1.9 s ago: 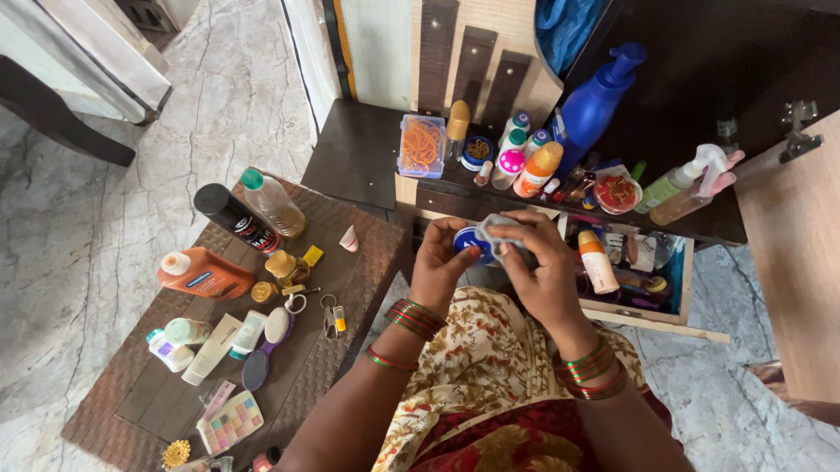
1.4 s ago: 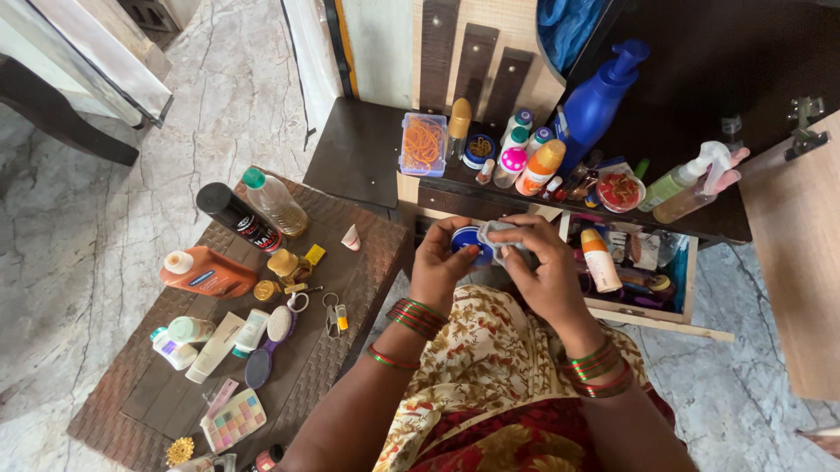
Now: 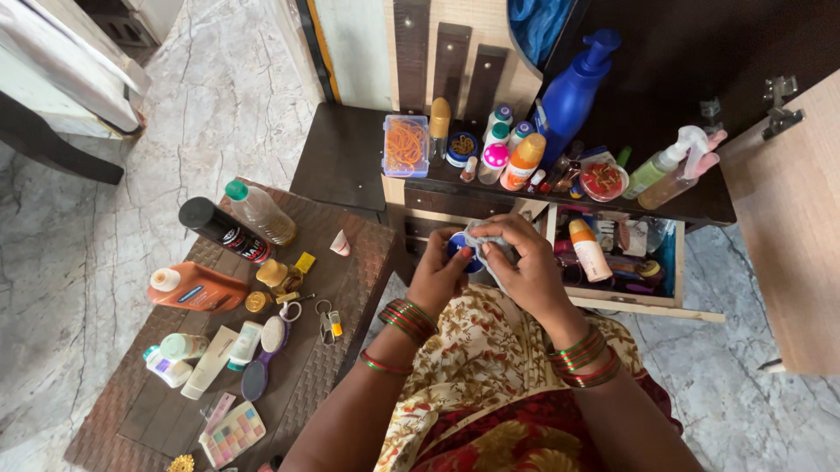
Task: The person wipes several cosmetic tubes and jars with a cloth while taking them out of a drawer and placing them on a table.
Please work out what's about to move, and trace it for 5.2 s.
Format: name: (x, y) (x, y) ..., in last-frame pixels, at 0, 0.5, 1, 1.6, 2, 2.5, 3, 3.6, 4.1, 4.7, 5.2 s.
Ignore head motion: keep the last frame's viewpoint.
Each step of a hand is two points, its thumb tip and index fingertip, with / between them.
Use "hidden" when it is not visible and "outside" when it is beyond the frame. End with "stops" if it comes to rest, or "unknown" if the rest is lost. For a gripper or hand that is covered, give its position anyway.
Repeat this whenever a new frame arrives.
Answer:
blue Nivea cream jar: (462, 249) (470, 243) (464, 237) (453, 234) (466, 233) (464, 239) (454, 233) (452, 241) (459, 243) (473, 245) (458, 249)
grey cloth: (487, 246) (497, 243) (495, 245) (488, 251) (497, 247) (495, 250) (501, 242) (460, 229) (471, 226) (497, 237) (456, 261)
left hand: (466, 253)/(458, 239) (458, 246)/(463, 243) (464, 244)/(459, 231) (449, 235)/(454, 237) (456, 236)/(466, 247) (448, 234)/(469, 245) (446, 238)/(436, 226) (432, 227)/(465, 208) (432, 229)/(477, 215) (455, 240)/(473, 234) (423, 228)/(455, 216)
right hand: (487, 247)/(475, 235) (491, 241)/(483, 220) (490, 243)/(483, 220) (485, 248)/(478, 225) (492, 241)/(487, 219) (490, 245)/(484, 223) (499, 242)/(494, 219) (455, 260)/(450, 238) (470, 251)/(462, 228) (498, 236)/(496, 211) (456, 272)/(449, 242)

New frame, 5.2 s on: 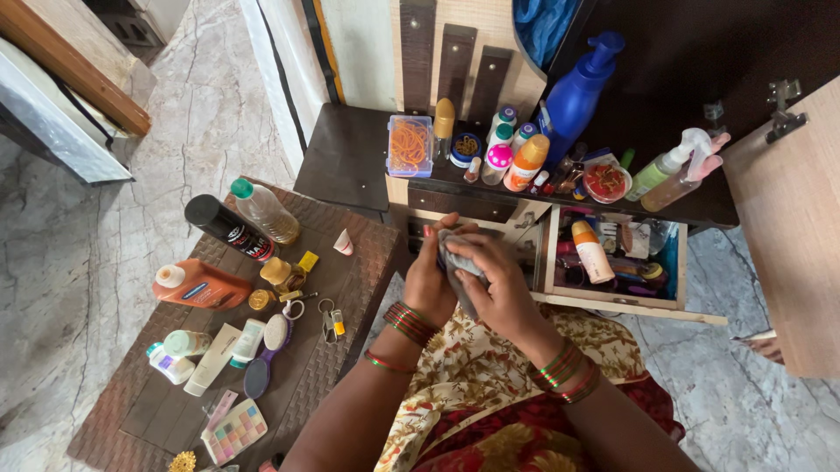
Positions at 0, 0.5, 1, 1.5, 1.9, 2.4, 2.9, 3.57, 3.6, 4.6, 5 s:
blue Nivea cream jar: (461, 249) (445, 253) (447, 252) (447, 268) (478, 253) (571, 187) (582, 178) stops
grey cloth: (459, 260) (461, 257) (463, 268) (479, 282) (515, 288) (572, 229) (565, 227) (492, 251) (485, 253) (384, 332) (393, 322)
left hand: (427, 227)/(459, 216) (432, 227)/(470, 219) (427, 230)/(462, 227) (432, 247)/(448, 236) (474, 268)/(472, 233) (546, 199)/(544, 181) (556, 205)/(556, 186) (498, 248)/(490, 231) (493, 252)/(483, 233) (298, 324)/(273, 300) (263, 340)/(243, 320)
right hand: (459, 271)/(453, 241) (471, 275)/(455, 251) (453, 288)/(455, 255) (465, 287)/(474, 261) (503, 265)/(505, 253) (587, 203)/(578, 202) (585, 199)/(575, 203) (488, 251)/(487, 234) (481, 252)/(480, 235) (376, 342)/(360, 310) (384, 330)/(367, 301)

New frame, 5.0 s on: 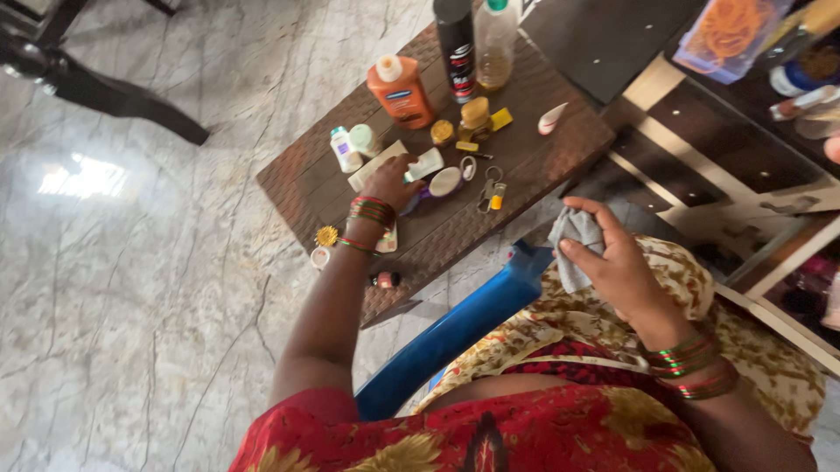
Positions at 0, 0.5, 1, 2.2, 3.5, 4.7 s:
grey cloth: (576, 244) (550, 242) (552, 241) (573, 252) (787, 226) outside
pink nail polish bottle with black cap: (385, 279) (385, 279) (385, 279) (439, 231) (832, 198) outside
eyeshadow palette: (387, 239) (387, 239) (415, 184) (404, 191) stops
small clear jar with white lid: (320, 257) (363, 225) (408, 192) (431, 192) stops
white tube with teal cap: (424, 165) (435, 142) stops
left hand: (426, 182)/(418, 154) (362, 239)/(318, 211) (433, 193)/(414, 184) (442, 243)/(423, 226) (738, 198)/(776, 187) (749, 192)/(775, 201)
right hand: (561, 245)/(561, 206) (538, 246)/(531, 204) (539, 244)/(533, 202) (557, 253)/(556, 210) (768, 223)/(809, 193) outside

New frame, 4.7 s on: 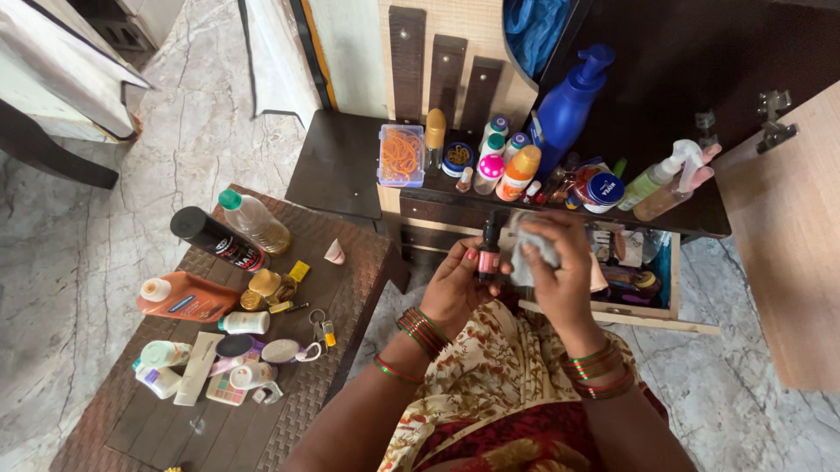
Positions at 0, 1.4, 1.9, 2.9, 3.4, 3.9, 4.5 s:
grey cloth: (530, 252) (536, 250) (517, 251) (516, 255) (520, 249) (527, 252) (501, 255)
left hand: (469, 249)/(487, 246) (488, 260)/(498, 258) (477, 253)/(488, 262) (470, 248)/(490, 246) (477, 252)/(490, 257) (462, 241)/(489, 244) (463, 245)/(475, 244)
right hand: (527, 243)/(528, 227) (530, 246)/(527, 225) (511, 256)/(509, 234) (514, 255)/(511, 233) (509, 257)/(509, 234) (526, 250)/(524, 226) (503, 268)/(490, 249)

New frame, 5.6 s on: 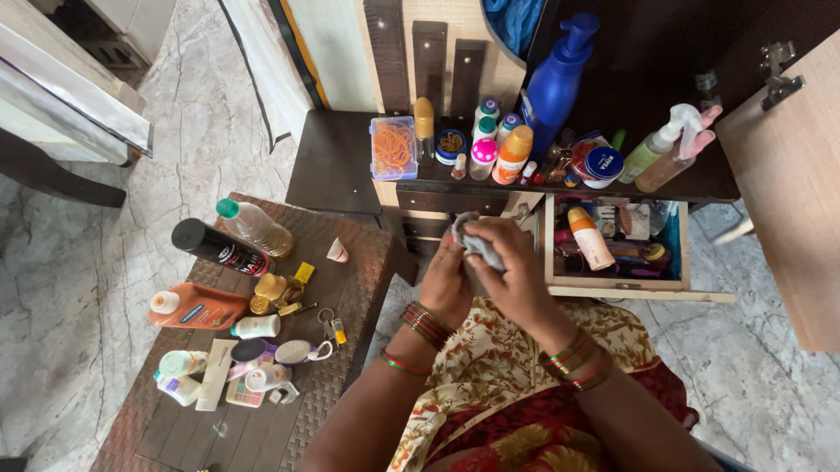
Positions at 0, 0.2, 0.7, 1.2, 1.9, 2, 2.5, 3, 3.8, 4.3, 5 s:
grey cloth: (475, 243) (468, 250) (499, 247) (513, 254) (504, 255) (503, 256) (508, 255) (509, 256) (564, 293) (664, 258) (703, 240)
pink nail polish bottle with black cap: (443, 227) (438, 223) (456, 239) (476, 255) (477, 247) (476, 247) (476, 247) (478, 247) (518, 274) (627, 236) (647, 219)
left hand: (456, 238)/(471, 221) (431, 228)/(458, 207) (470, 241)/(473, 240) (490, 260)/(481, 244) (472, 248)/(468, 244) (475, 244)/(471, 243) (477, 250)/(471, 245) (476, 255)/(470, 241) (503, 274)/(514, 257) (628, 236)/(626, 222) (640, 218)/(638, 202)
right hand: (469, 255)/(466, 229) (462, 270)/(462, 239) (509, 260)/(499, 241) (499, 253)/(499, 234) (498, 252)/(497, 236) (491, 254)/(496, 236) (495, 252)/(499, 238) (496, 254)/(500, 238) (553, 293)/(547, 268) (659, 257)/(647, 239) (750, 242)/(717, 212)

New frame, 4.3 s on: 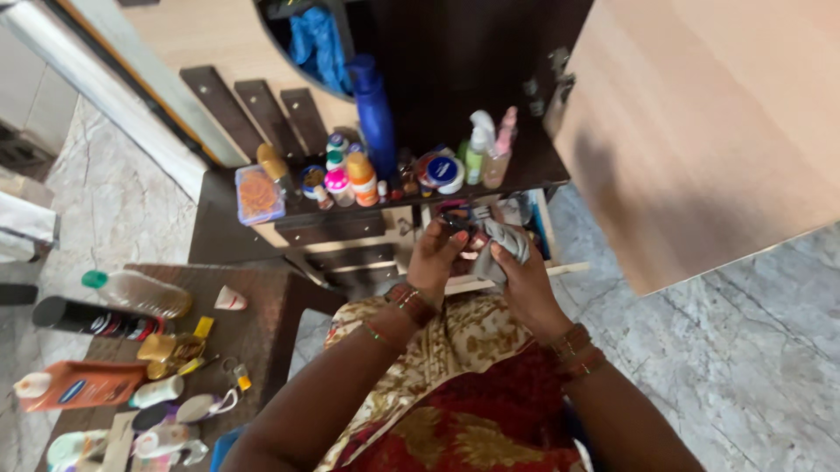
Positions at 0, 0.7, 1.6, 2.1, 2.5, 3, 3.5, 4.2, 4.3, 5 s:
grey cloth: (503, 248) (525, 226) (539, 218) (551, 217) (535, 211) (529, 208) (563, 210) (552, 213) (554, 211) (560, 207)
pink nail polish bottle with black cap: (467, 235) (491, 216) (480, 207) (512, 222) (507, 231) (505, 228) (502, 234) (511, 239) (511, 237) (507, 243)
left hand: (465, 235)/(465, 223) (484, 216)/(481, 203) (482, 205)/(477, 186) (515, 240)/(512, 208) (519, 240)/(516, 210) (510, 235)/(504, 225) (509, 230)/(504, 234) (504, 225)/(510, 239) (519, 237)/(515, 236) (507, 227)/(510, 232)
right hand: (495, 247)/(489, 234) (555, 220)/(532, 200) (536, 228)/(541, 209) (555, 227)/(574, 195) (549, 229)/(547, 205) (535, 232)/(528, 211) (554, 224)/(554, 202) (545, 228)/(542, 206) (558, 228)/(557, 202) (564, 226)/(558, 203)

